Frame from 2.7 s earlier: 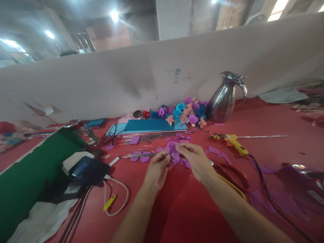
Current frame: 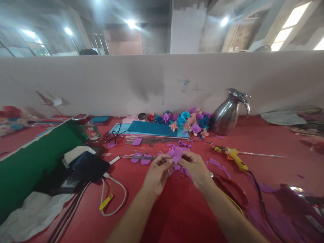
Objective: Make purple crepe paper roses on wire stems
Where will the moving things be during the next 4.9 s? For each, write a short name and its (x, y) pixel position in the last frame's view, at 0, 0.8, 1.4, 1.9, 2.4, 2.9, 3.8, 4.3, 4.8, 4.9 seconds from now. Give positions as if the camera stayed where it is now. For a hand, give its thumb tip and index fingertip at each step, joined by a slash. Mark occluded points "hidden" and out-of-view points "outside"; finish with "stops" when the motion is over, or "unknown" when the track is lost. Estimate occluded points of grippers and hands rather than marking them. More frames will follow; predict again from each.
purple crepe paper rose on wire stem: (175, 154) (175, 152) (176, 151) (178, 153) (172, 149) (168, 149) (171, 151) (172, 150) (172, 154) (172, 154)
right hand: (175, 157)/(173, 156) (174, 159)/(173, 156) (174, 159)/(174, 158) (175, 157)/(176, 157) (175, 159)/(175, 156) (170, 160)/(168, 159) (169, 162)/(170, 164) (170, 162)/(172, 164) (171, 164)/(171, 165) (172, 165)/(172, 166)

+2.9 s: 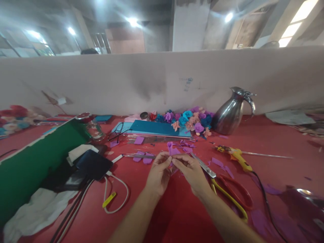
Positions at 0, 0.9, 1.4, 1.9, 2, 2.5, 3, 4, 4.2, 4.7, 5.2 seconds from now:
purple crepe paper rose on wire stem: (171, 148) (173, 150) (174, 150) (174, 154) (174, 154) (172, 154) (117, 158) (90, 175) (123, 159) (167, 156) (160, 160)
left hand: (174, 158)/(169, 156) (173, 158)/(171, 154) (175, 159)/(175, 157) (174, 160)/(175, 155) (174, 160)/(176, 155) (173, 160)/(175, 155) (122, 165)/(128, 172) (90, 183)/(97, 181) (124, 168)/(131, 170) (167, 160)/(169, 168) (165, 160)/(167, 164)
right hand: (173, 160)/(171, 158) (171, 161)/(173, 163) (172, 161)/(174, 163) (173, 163)/(173, 165) (174, 164)/(174, 165) (173, 163)/(171, 165) (145, 164)/(148, 171) (106, 145)/(103, 152) (133, 148)/(132, 151) (177, 162)/(176, 168) (175, 163)/(177, 171)

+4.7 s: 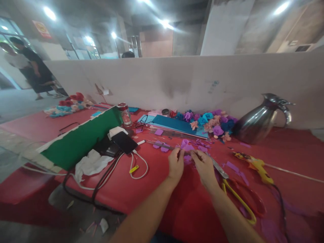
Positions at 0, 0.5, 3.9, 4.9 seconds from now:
purple crepe paper rose on wire stem: (183, 146) (177, 148) (109, 154) (105, 156)
left hand: (182, 149)/(183, 156) (181, 149)/(182, 153) (120, 153)/(122, 153) (121, 155)/(120, 152)
right hand: (191, 153)/(190, 158) (189, 153)/(190, 160) (132, 129)/(128, 135) (130, 134)/(126, 139)

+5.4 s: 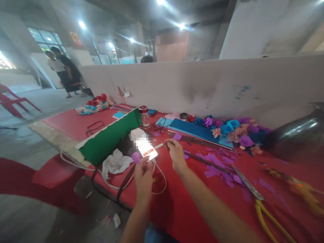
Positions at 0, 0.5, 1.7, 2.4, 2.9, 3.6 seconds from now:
purple crepe paper rose on wire stem: (166, 157) (210, 159) (221, 159) (220, 158) (230, 163) (231, 164)
right hand: (168, 141)/(164, 142) (244, 207)/(237, 206) (292, 221)/(280, 208) (228, 170)/(223, 165) (229, 173)/(225, 173) (224, 170)/(225, 176)

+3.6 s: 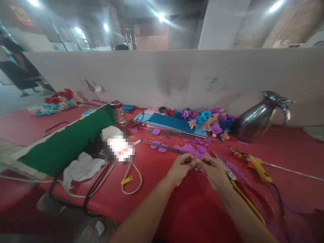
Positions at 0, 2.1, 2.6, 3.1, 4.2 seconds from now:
purple crepe paper rose on wire stem: (200, 153) hidden hidden (173, 136) (151, 137)
purple crepe paper petal: hidden hidden hidden (155, 146) (163, 148)
left hand: (201, 161)/(196, 164) (174, 148)/(177, 149) (173, 148)/(177, 149) (167, 145)/(170, 145) (160, 147)/(161, 143)

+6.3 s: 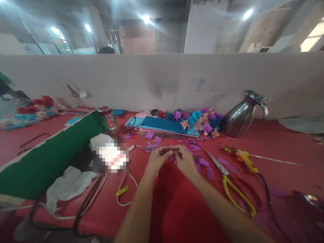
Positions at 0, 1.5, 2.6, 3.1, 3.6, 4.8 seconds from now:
purple crepe paper rose on wire stem: (157, 142) (173, 148) (163, 147) (169, 150) (166, 150) (169, 150)
yellow hot glue gun: (245, 159) (245, 159) (245, 159) (237, 156) (227, 154) (193, 169)
purple crepe paper petal: (171, 154) (180, 157) (174, 153) (180, 164) (172, 165) (171, 166)
left hand: (172, 152)/(172, 149) (181, 154)/(182, 151) (174, 152)/(174, 151) (178, 161)/(178, 161) (168, 162)/(170, 163) (167, 166)/(169, 163)
right hand: (175, 152)/(172, 151) (186, 154)/(182, 154) (215, 145)/(213, 149) unknown

